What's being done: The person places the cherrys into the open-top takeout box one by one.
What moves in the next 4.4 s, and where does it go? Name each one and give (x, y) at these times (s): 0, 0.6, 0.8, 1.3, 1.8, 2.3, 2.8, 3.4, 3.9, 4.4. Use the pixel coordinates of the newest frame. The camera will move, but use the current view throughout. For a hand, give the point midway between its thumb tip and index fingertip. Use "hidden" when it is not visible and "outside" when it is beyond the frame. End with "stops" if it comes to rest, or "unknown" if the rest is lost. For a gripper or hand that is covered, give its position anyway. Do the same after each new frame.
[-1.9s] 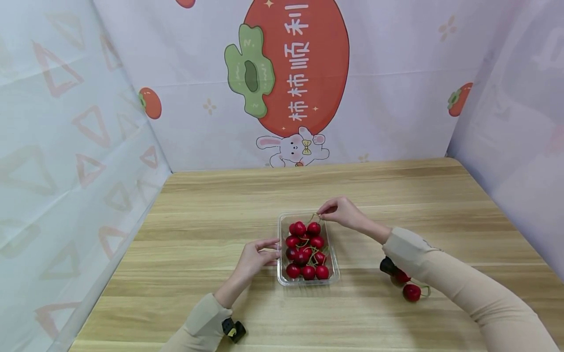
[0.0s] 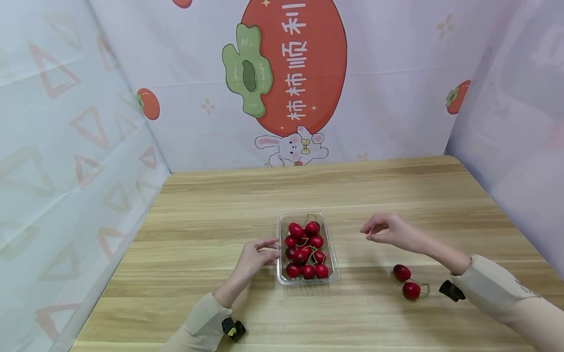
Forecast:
right hand: (365, 238) (380, 249) (386, 254) (398, 262) (412, 270) (421, 278) (425, 286) (422, 289) (424, 289) (423, 283)

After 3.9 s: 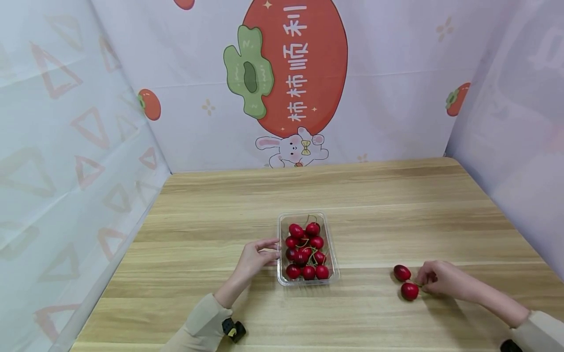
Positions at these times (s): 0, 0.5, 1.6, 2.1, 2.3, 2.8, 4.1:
pair of red cherries: (406, 283) (404, 276) (375, 254) (357, 248) (349, 248) (333, 247) (313, 252)
right hand: (424, 290) (423, 284) (392, 262) (374, 256) (367, 254) (351, 252) (328, 256)

